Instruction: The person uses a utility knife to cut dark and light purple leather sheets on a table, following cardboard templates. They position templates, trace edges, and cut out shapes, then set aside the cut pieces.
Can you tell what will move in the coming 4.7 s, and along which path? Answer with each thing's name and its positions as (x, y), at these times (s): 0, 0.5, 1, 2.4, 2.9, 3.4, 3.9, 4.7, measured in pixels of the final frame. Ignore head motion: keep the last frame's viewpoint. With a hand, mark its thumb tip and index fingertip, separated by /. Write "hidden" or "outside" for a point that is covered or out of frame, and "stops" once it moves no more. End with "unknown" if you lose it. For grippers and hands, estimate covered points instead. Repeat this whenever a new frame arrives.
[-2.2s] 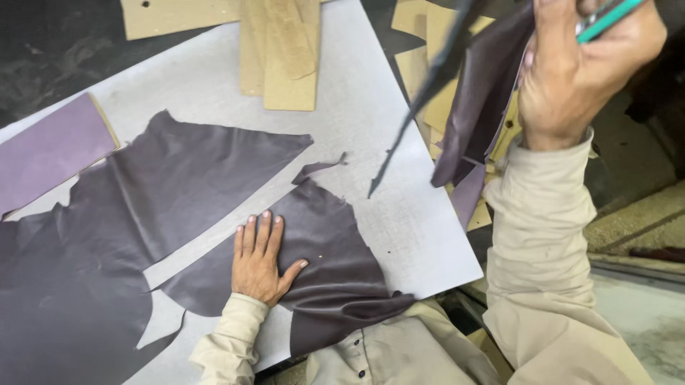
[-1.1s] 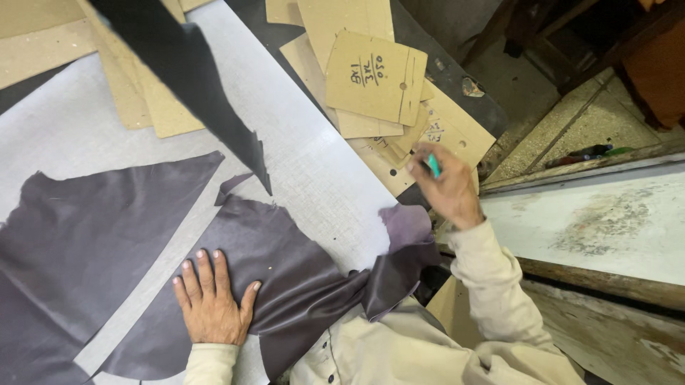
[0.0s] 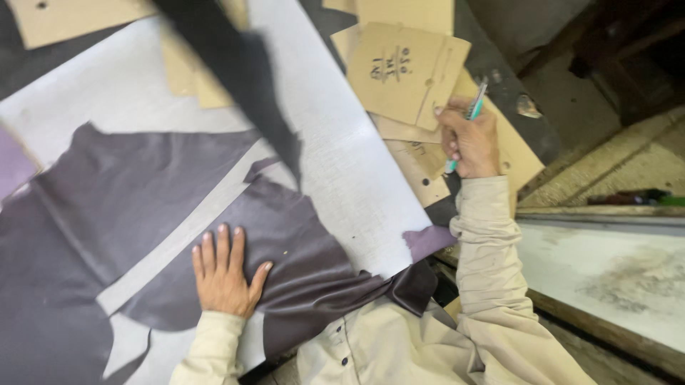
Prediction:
square cardboard template marked BX1: (407, 75) (403, 60) (318, 109) (318, 109) (318, 109) (318, 109) (318, 109) hidden
large pale cardboard template marked BX2: (407, 13) (406, 41) (406, 66) (226, 133) stops
small curved cardboard template marked BX2: hidden hidden hidden (414, 75) (415, 80) (282, 155) stops
rounded rectangular cardboard template: hidden hidden hidden hidden hidden hidden (354, 89) (329, 128)
cardboard template with curved notch: hidden hidden hidden hidden hidden (418, 82) (336, 73) (281, 134)
left hand: (270, 264)/(239, 229) (341, 306)/(298, 256) (326, 325)/(305, 290) (255, 311)/(207, 291) (235, 315)/(183, 304) (239, 320)/(184, 310) (240, 318)/(183, 309) (250, 324)/(195, 313)
right hand: (439, 114)/(445, 103) (459, 87)/(451, 118) (420, 128)/(427, 115) (445, 109)/(483, 84) (449, 119)/(448, 115) (423, 131)/(475, 98) (356, 174)/(366, 161) (364, 189)/(401, 159)

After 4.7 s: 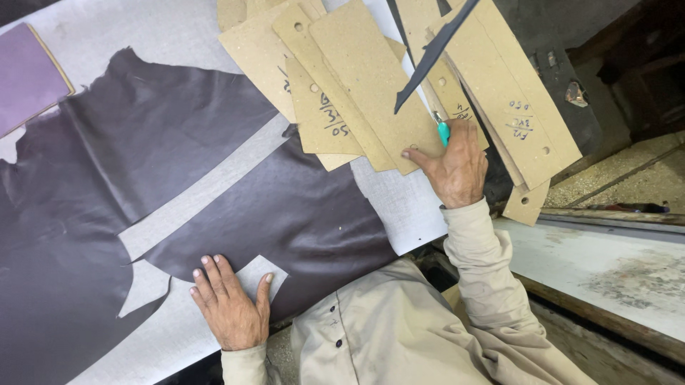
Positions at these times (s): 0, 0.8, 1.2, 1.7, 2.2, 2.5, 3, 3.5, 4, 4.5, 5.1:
large dark purple leather hide: (102, 182) (102, 182) (95, 198) (58, 246) stops
rounded rectangular cardboard template: (377, 86) (385, 90) (393, 71) (414, 64) (379, 100) stops
cardboard template with curved notch: (326, 86) (331, 114) (338, 89) (362, 80) (278, 194) (260, 235) (190, 258) (252, 237) (261, 230) (261, 237) (228, 246)
long wide cardboard template marked FB: (508, 91) (508, 91) (508, 91) (508, 91) (508, 91) (508, 91) (508, 91) (508, 91) (502, 78) (437, 106) (447, 121)
left hand: (270, 276)/(217, 258) (201, 267)/(158, 264) (179, 257)/(162, 265) (176, 267)/(137, 262) (156, 298)/(131, 294) (153, 307)/(135, 304) (184, 290)/(158, 272) (208, 277)/(179, 251) (245, 271)/(214, 228) (250, 271)/(223, 235) (187, 288)/(163, 268)
right hand: (403, 154)/(447, 127) (383, 163)/(419, 121) (381, 138)/(398, 93) (429, 118)/(435, 113) (374, 181)/(374, 177) (329, 191)/(329, 185) (321, 194)/(307, 176) (466, 154)/(475, 138) (521, 145)/(585, 116) (506, 147)/(509, 146) (334, 207)/(326, 186)

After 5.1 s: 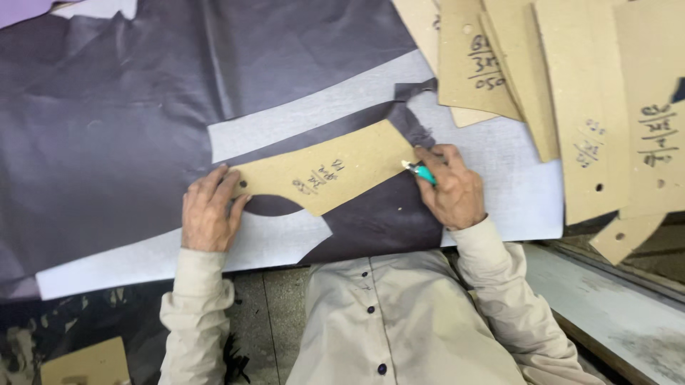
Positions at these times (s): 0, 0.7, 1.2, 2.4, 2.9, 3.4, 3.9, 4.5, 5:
cardboard template with curved notch: (326, 171) (315, 162) (312, 161) (320, 162) stops
left hand: (247, 198)/(233, 171) (226, 196)/(221, 169) (226, 196)/(220, 172) (227, 195)/(223, 170) (325, 216)/(295, 175) (355, 232)/(323, 175) (348, 237)/(316, 175) (349, 242)/(318, 176) (349, 245)/(317, 177)
right hand: (416, 173)/(418, 149) (411, 150)/(413, 141) (412, 148)/(415, 140) (431, 156)/(437, 136) (401, 156)/(395, 143) (262, 158)/(236, 145) (321, 145)/(300, 129) (398, 124)/(393, 106) (441, 170)/(437, 154)

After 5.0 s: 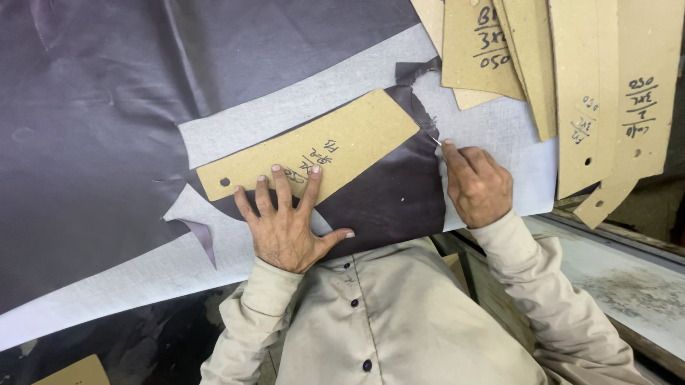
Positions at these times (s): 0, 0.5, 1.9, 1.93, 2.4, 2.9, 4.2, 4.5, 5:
wide dark leather offcut with tail: hidden hidden (400, 196) (400, 196) (477, 149) (457, 101) stops
left hand: (355, 239)/(316, 171) (311, 188)/(317, 133) (307, 191)/(315, 133) (308, 191)/(316, 133) (309, 192)/(318, 133) (302, 187)/(319, 131) (284, 153)/(324, 139) (285, 157)/(322, 137) (266, 172)/(314, 139)
right hand: (450, 156)/(447, 139) (375, 204)/(356, 194) (446, 172)/(467, 147) (440, 178)/(463, 154) (541, 127)/(550, 122) (497, 98)/(505, 82) (241, 231)/(236, 214) (249, 205)/(229, 195) (280, 201)/(264, 185)

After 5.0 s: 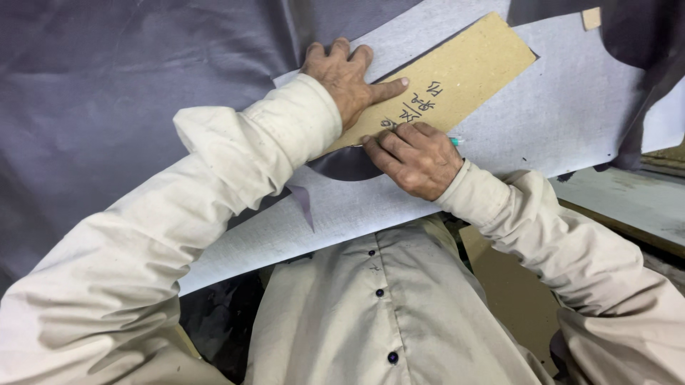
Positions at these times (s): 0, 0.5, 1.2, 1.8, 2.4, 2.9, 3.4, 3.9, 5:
large dark purple leather hide: (150, 75) (150, 75) (150, 75) (150, 75) (150, 75) (150, 75) (150, 75) (150, 75) (200, 56)
cardboard template with curved notch: (426, 96) (426, 96) (428, 99) (434, 107) (634, 78) (445, 138) (340, 144) hidden outside
dark leather panel with curved notch: hidden hidden (386, 72) (423, 53) (437, 91) (409, 67) (379, 83) hidden outside
left hand: (356, 129)/(406, 86) (346, 117)/(401, 91) (390, 166)/(397, 112) (366, 151)/(336, 97) (360, 124)/(345, 106) (317, 80)/(325, 85) (306, 139)/(312, 116) unknown
right hand: (383, 156)/(366, 139) (434, 179)/(430, 164) (487, 153)/(496, 141) (485, 113)/(534, 49) outside (560, 129)/(559, 115) (485, 71)/(503, 46) (459, 111)/(474, 92) outside

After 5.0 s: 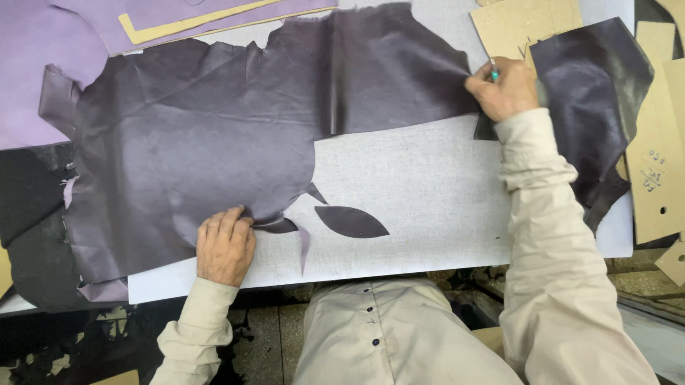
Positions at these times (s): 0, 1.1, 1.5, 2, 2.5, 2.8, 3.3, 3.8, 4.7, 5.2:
large dark purple leather hide: (262, 128) (293, 193) (289, 180) stops
leaf-shaped dark leather scrap: (351, 221) (351, 221) (351, 221) (360, 229) (438, 286) (449, 282) hidden hidden hidden hidden
left hand: (248, 229)/(246, 220) (440, 212)/(420, 147) (460, 265)/(470, 232) (333, 210)/(307, 162) (371, 209)/(354, 152) (465, 213)/(449, 149) (560, 235)/(551, 170) (291, 151)/(235, 124) unknown
right hand: (473, 74)/(479, 76) (533, 196)/(541, 196) (484, 212)/(493, 201) (370, 237)/(380, 231) (458, 307)/(470, 307) (475, 303)/(488, 299) (546, 280)/(537, 281) (484, 275)/(472, 280) (475, 226)/(480, 237) (474, 228)/(481, 242)

